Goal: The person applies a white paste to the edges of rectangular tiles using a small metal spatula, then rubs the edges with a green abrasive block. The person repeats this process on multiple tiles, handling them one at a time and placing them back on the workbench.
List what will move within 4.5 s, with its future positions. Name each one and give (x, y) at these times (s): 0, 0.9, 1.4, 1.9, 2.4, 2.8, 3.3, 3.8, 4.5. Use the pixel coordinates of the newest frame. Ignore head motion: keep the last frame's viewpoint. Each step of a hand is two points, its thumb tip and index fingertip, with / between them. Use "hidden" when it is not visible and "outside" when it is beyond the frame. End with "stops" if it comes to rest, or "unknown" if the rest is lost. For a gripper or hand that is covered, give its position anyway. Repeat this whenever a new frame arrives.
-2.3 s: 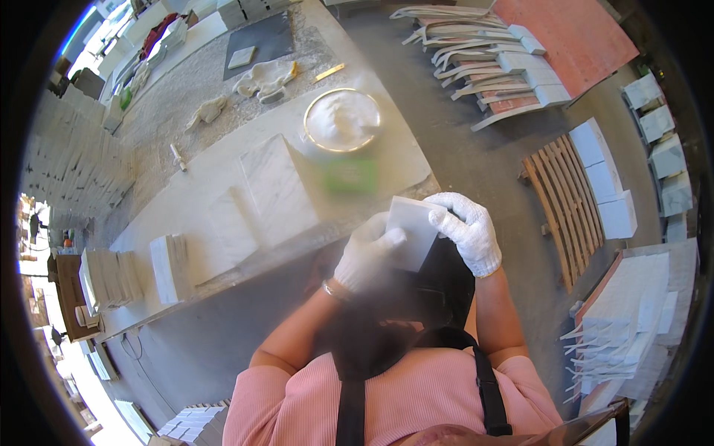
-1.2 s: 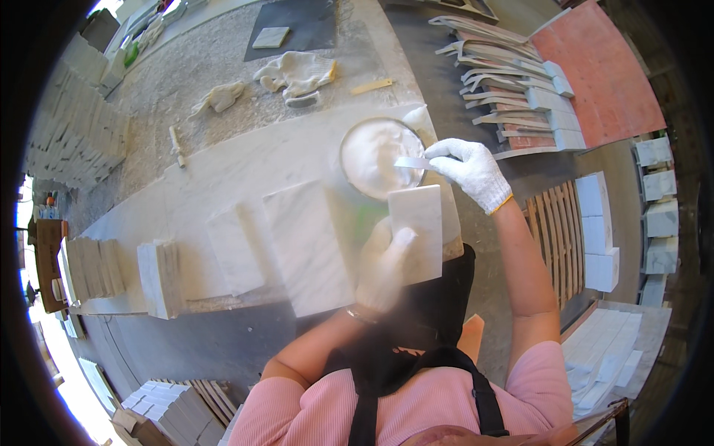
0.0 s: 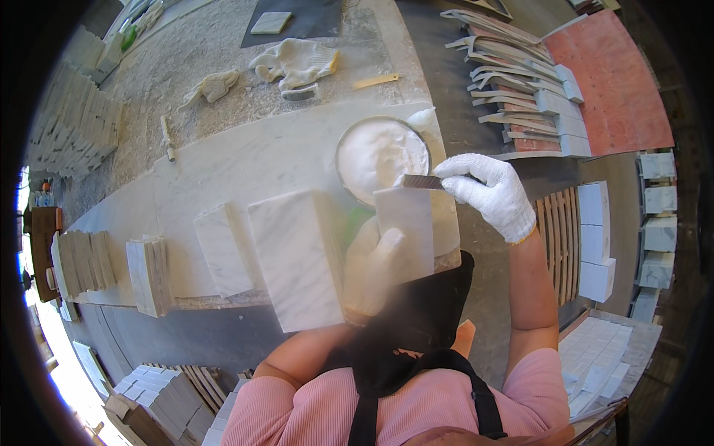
small metal spatula blade: (423, 182) (416, 185) (423, 157) stops
small white squeeze bottle: (421, 119) (421, 119) (421, 119) (421, 119) (441, 103) (453, 186) (443, 194) stops
right hand: (449, 183)/(439, 172) (445, 182)/(434, 174) (447, 158)/(442, 150) (439, 124)/(450, 106) (434, 114)/(434, 106) (450, 201)/(446, 173) (436, 207)/(433, 187) stops

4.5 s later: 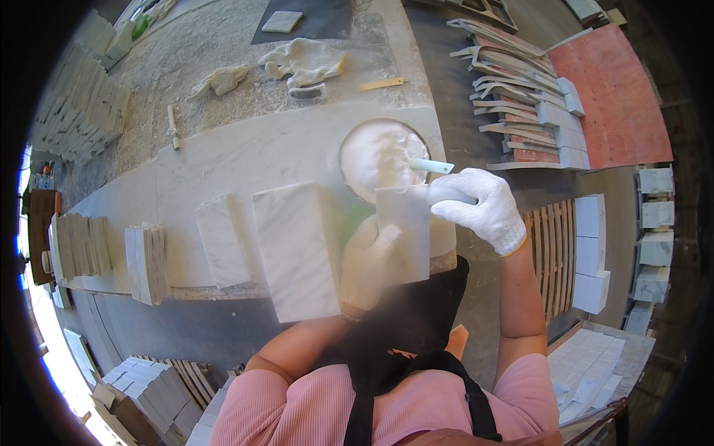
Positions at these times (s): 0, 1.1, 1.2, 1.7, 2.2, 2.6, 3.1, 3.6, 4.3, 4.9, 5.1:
small metal spatula blade: (431, 166) (431, 166) (428, 165) (420, 161) (432, 168) (432, 187) (434, 186) (425, 183) (434, 159) stops
small white squeeze bottle: (447, 195) (427, 123) (427, 123) (427, 123) (427, 123) (427, 123) (427, 123) (427, 123) (427, 123) (442, 117) (475, 136)
right hand: (442, 209)/(437, 194) (454, 147)/(455, 134) (446, 162)/(448, 152) (442, 162)/(438, 152) (460, 168)/(452, 159) (460, 189)/(453, 176) (463, 194)/(457, 178) (459, 187)/(453, 174) (449, 157)/(446, 149) (436, 127)/(434, 120) (465, 153)/(464, 132)

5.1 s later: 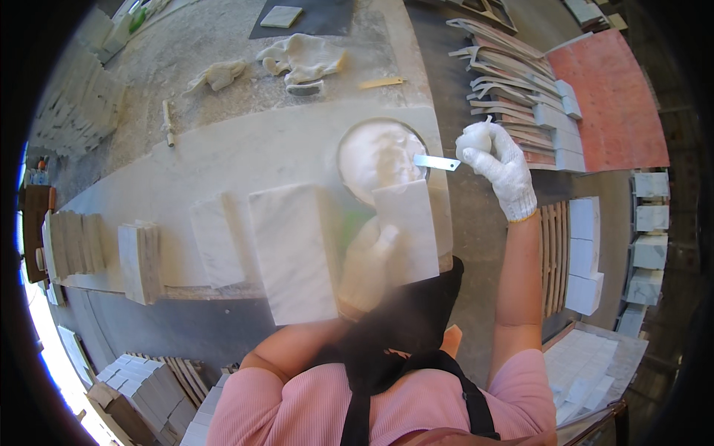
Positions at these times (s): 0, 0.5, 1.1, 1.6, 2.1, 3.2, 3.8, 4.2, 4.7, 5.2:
small white marble tile: (407, 231) (407, 233) (409, 231) (409, 231) (407, 230) (411, 234) (425, 249) (445, 241) (441, 236) (433, 241)
small metal spatula blade: (436, 163) (436, 163) (436, 163) (436, 163) (436, 163) (424, 162) (462, 167) (499, 239) (465, 241) (448, 241)
small white squeeze bottle: (475, 138) (447, 199) (444, 198) (443, 197) (475, 129) (425, 118) stops
left hand: (393, 226)/(399, 220) (394, 226)/(400, 213) (394, 228)/(401, 213) (394, 227)/(402, 214) (397, 228)/(400, 217) (390, 229)/(401, 226) (411, 236)/(417, 221) (436, 244)/(437, 222) (438, 235)/(435, 220) (417, 267)/(439, 231)
right hand: (464, 155)/(463, 134) (436, 212)/(437, 188) (434, 214)/(434, 192) (433, 212)/(433, 192) (472, 134)/(474, 115) (431, 161)/(429, 152) (479, 180)/(483, 156) (503, 247)/(499, 244) (471, 244)/(468, 241) (458, 246)/(452, 243)

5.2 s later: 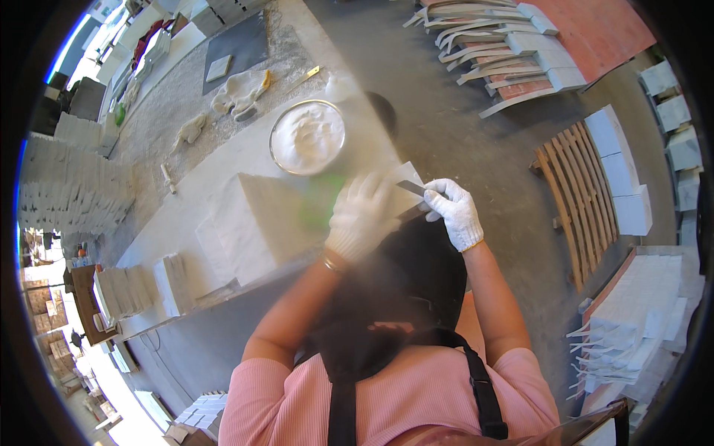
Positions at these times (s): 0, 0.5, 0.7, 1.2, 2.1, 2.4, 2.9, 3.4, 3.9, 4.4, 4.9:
small white marble tile: (395, 192) (393, 193) (393, 193) (393, 195) (394, 194) (394, 194) (394, 193) (394, 193) (391, 197) (409, 192) (411, 234)
small metal spatula blade: (413, 187) (399, 167) (397, 168) (402, 174) (408, 188) (398, 170) (400, 179) (369, 159) (332, 137) stops
left hand: (392, 222)/(393, 180) (388, 222)/(380, 179) (389, 222)/(379, 185) (388, 220)/(378, 189) (393, 221)/(381, 190) (391, 222)/(380, 189) (390, 221)/(379, 191) (391, 220)/(378, 191) (394, 217)/(382, 193) (405, 221)/(401, 196) (404, 254)/(406, 217)
right hand: (429, 190)/(426, 190) (417, 171)/(413, 163) (414, 171)/(409, 162) (422, 180)/(417, 170) (428, 189)/(422, 180) (419, 176)/(413, 166) (420, 183)/(413, 173) (433, 191)/(431, 172) (346, 136)/(347, 130) (303, 193)/(281, 182) (321, 199)/(305, 195)

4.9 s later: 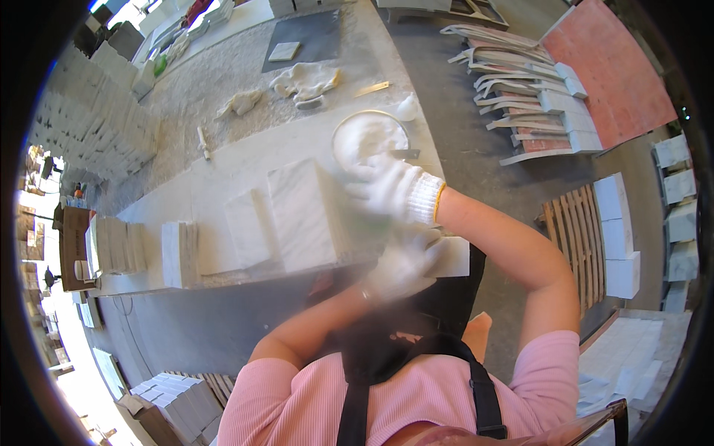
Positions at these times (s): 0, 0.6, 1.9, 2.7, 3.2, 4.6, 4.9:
small white marble tile: (441, 256) (438, 227) (442, 210) stops
green abrasive block: (364, 207) (498, 187) (463, 191) (464, 204) (458, 194) (466, 218) (465, 204)
left hand: (429, 274)/(441, 240) (424, 252)/(435, 220) (433, 235)/(435, 206) stops
right hand: (368, 206)/(351, 198) (504, 198)/(496, 165) (461, 199)/(470, 174) (462, 209)/(472, 184) (461, 198)/(465, 178) (463, 221)/(472, 191) (463, 208)/(468, 180)

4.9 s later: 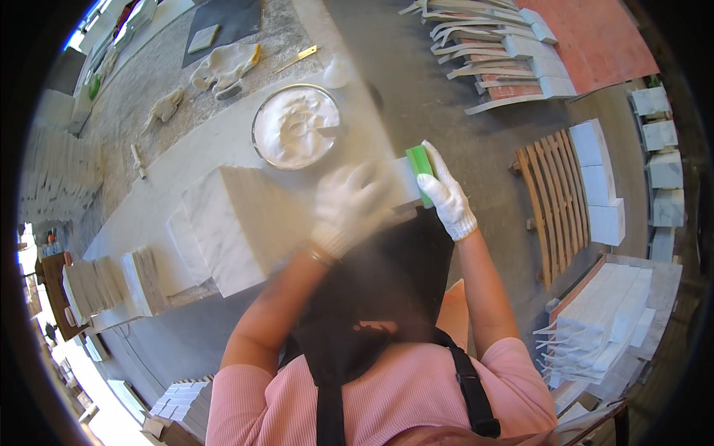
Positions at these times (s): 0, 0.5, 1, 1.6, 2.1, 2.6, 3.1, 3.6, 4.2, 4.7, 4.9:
small white marble tile: (389, 184) (390, 184) (381, 245) (376, 243) (374, 242) (381, 224) (427, 178) (409, 176) stops
small metal spatula blade: (331, 132) (331, 132) (331, 132) (331, 132) (331, 132) (358, 121) (488, 151) (405, 144) (386, 130) (384, 131) (387, 141)
green abrasive block: (422, 174) (442, 153) (383, 171) (329, 188) stops
left hand: (388, 213)/(385, 181) (392, 211)/(387, 180) (377, 273)/(374, 231) (373, 282)/(366, 234) (365, 279)/(358, 238) (374, 267)/(359, 201) (421, 220)/(404, 130) (418, 205)/(406, 139) (421, 208)/(405, 145) (421, 205)/(409, 152) (420, 202)/(408, 149)
right hand: (418, 180)/(424, 145) (438, 158)/(447, 128) (383, 190)/(384, 153) (376, 241)/(365, 191) (351, 128)/(359, 94) (377, 131)/(370, 112) (487, 173)/(479, 168) (440, 160)/(431, 140) (424, 144)/(412, 126) (424, 143)/(412, 126) (427, 152)/(413, 135)

